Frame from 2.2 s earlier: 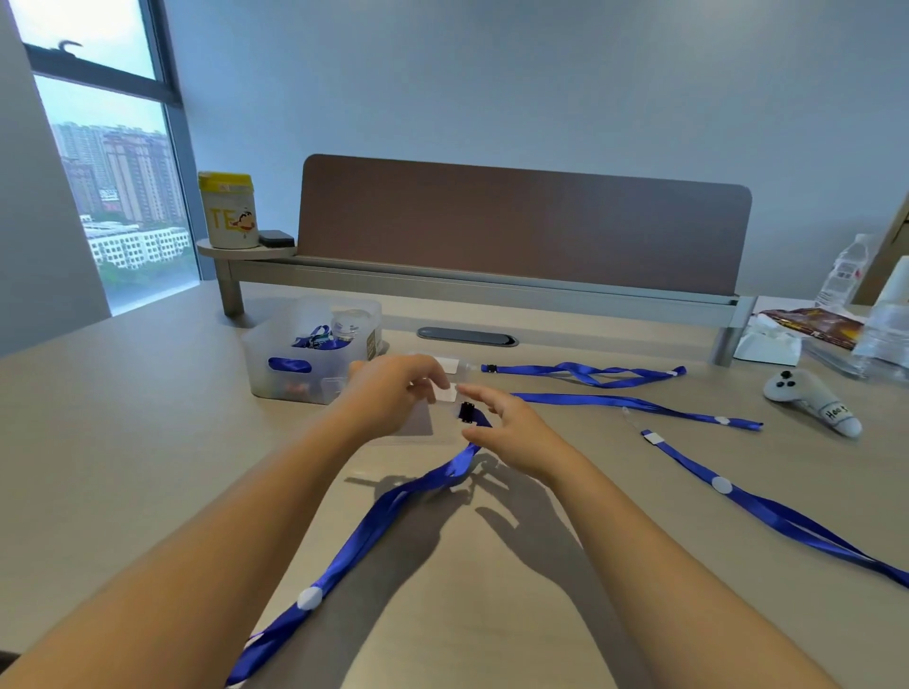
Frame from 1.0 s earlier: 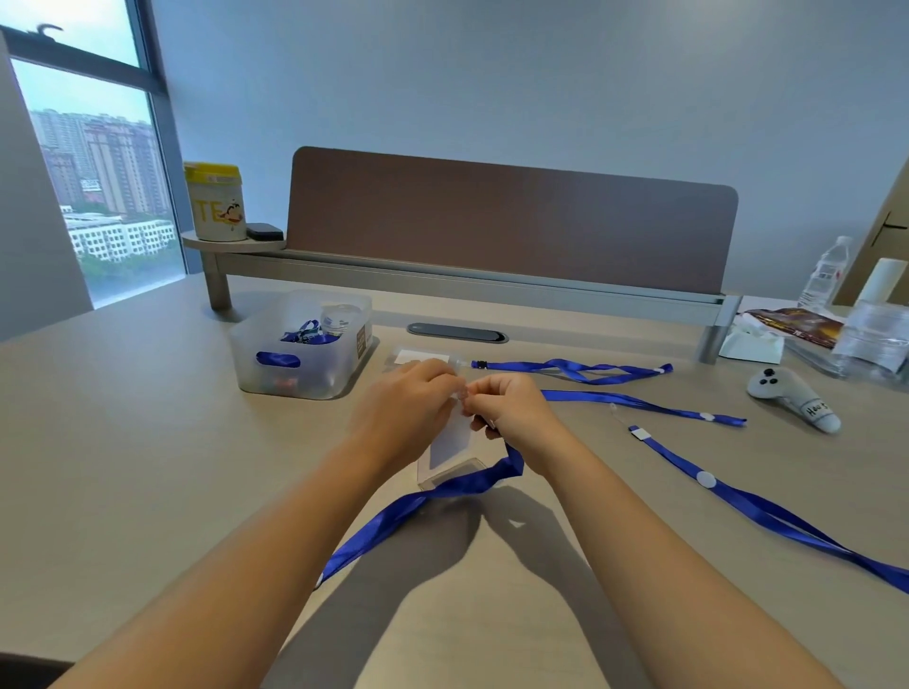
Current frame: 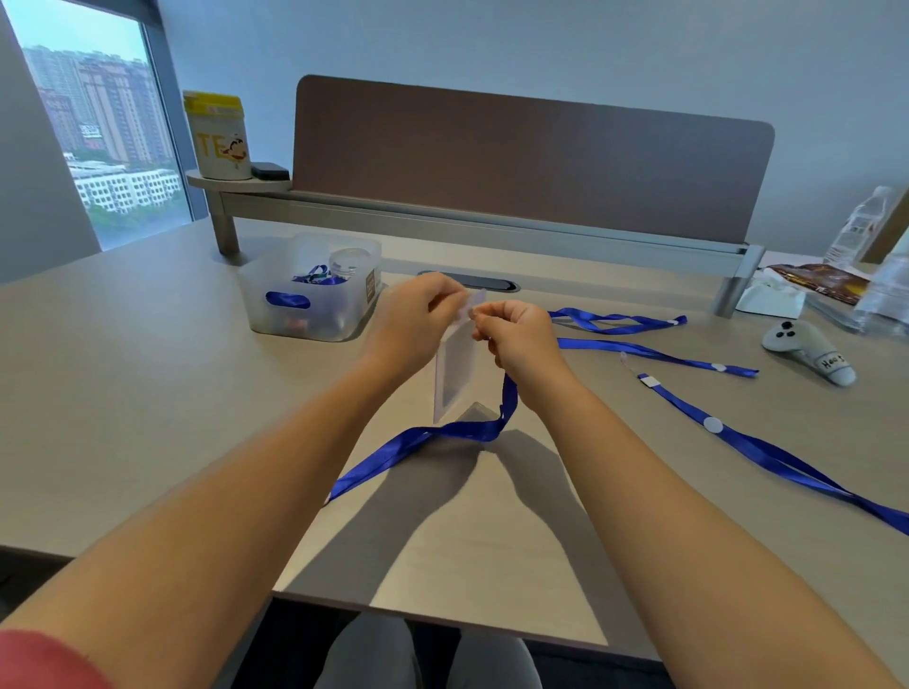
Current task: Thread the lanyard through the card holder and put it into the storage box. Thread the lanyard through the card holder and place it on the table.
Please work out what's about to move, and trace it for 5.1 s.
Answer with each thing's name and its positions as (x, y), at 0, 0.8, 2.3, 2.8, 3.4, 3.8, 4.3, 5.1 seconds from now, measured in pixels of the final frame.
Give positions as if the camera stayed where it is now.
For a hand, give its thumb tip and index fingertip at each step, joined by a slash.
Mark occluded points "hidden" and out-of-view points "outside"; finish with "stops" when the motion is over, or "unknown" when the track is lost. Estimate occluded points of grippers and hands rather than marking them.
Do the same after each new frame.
blue lanyard with black buckle: (440, 432) (466, 440) (364, 282) (331, 261) (331, 279) (306, 275) stops
clear card holder with white card: (456, 358) (452, 319) (267, 294) (237, 241) (252, 252) (408, 274) hidden hidden
blue lanyard with white clip: (774, 459) (774, 459) (774, 459) (774, 459) (774, 459) (774, 459) (881, 494) (859, 473)
left hand: (460, 285)/(462, 282) (443, 311)/(433, 322) (244, 263)/(247, 269) (215, 212)/(216, 219) (234, 225)/(233, 229) (392, 263)/(393, 261) (555, 349)/(573, 335) (556, 345)/(559, 338)
right hand: (476, 309)/(462, 312) (512, 335)/(505, 348) (355, 261)/(358, 267) (314, 217)/(324, 221) (322, 240)/(326, 243) (481, 297)/(480, 304) (674, 404)/(679, 415) (629, 398)/(637, 406)

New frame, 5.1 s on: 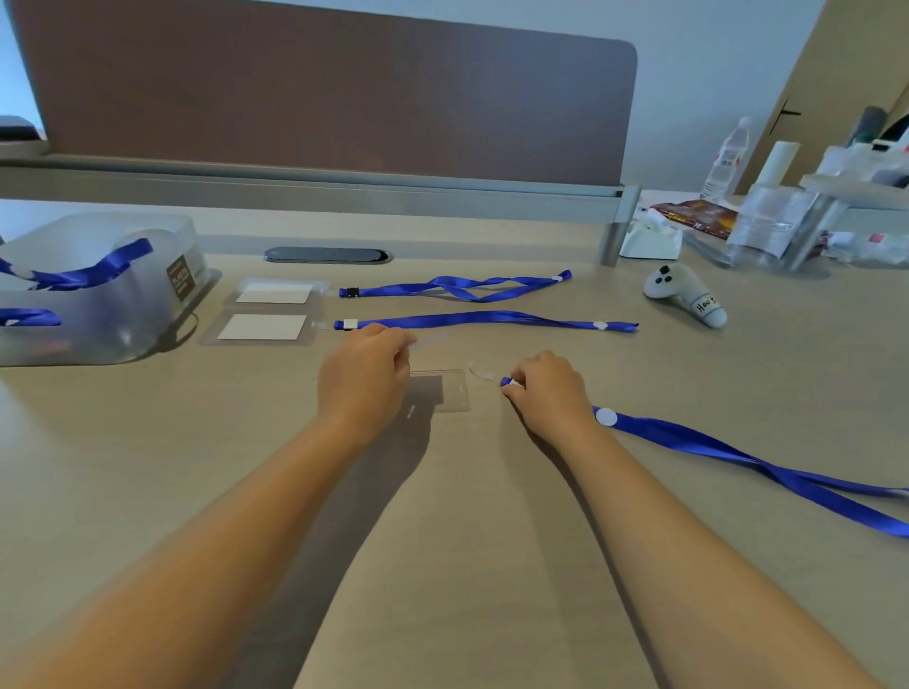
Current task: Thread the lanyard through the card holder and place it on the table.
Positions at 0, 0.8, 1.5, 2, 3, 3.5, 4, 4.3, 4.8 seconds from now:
clear card holder with white card: hidden (399, 350) (368, 345) (296, 295) (364, 311) (368, 297) (317, 328) (252, 282) (221, 332)
blue lanyard with white clip: (724, 452) (694, 489) (504, 507) (484, 505) (647, 497) (613, 486) (432, 466) (560, 467) (528, 420)
left hand: (399, 336)/(408, 324) (380, 296)/(408, 284) (361, 323)/(367, 264) (323, 391)/(358, 330) (357, 312)/(355, 314) (349, 316)/(339, 317) (307, 330)/(352, 381) (276, 284)/(296, 295) (251, 331)/(255, 340)
right hand: (502, 380)/(514, 386) (436, 297)/(435, 328) (397, 297)/(380, 319) (376, 314)/(369, 338) (350, 322)/(344, 337) (347, 320)/(337, 339) (348, 304)/(325, 319) (395, 318)/(373, 349) (446, 304)/(420, 316)

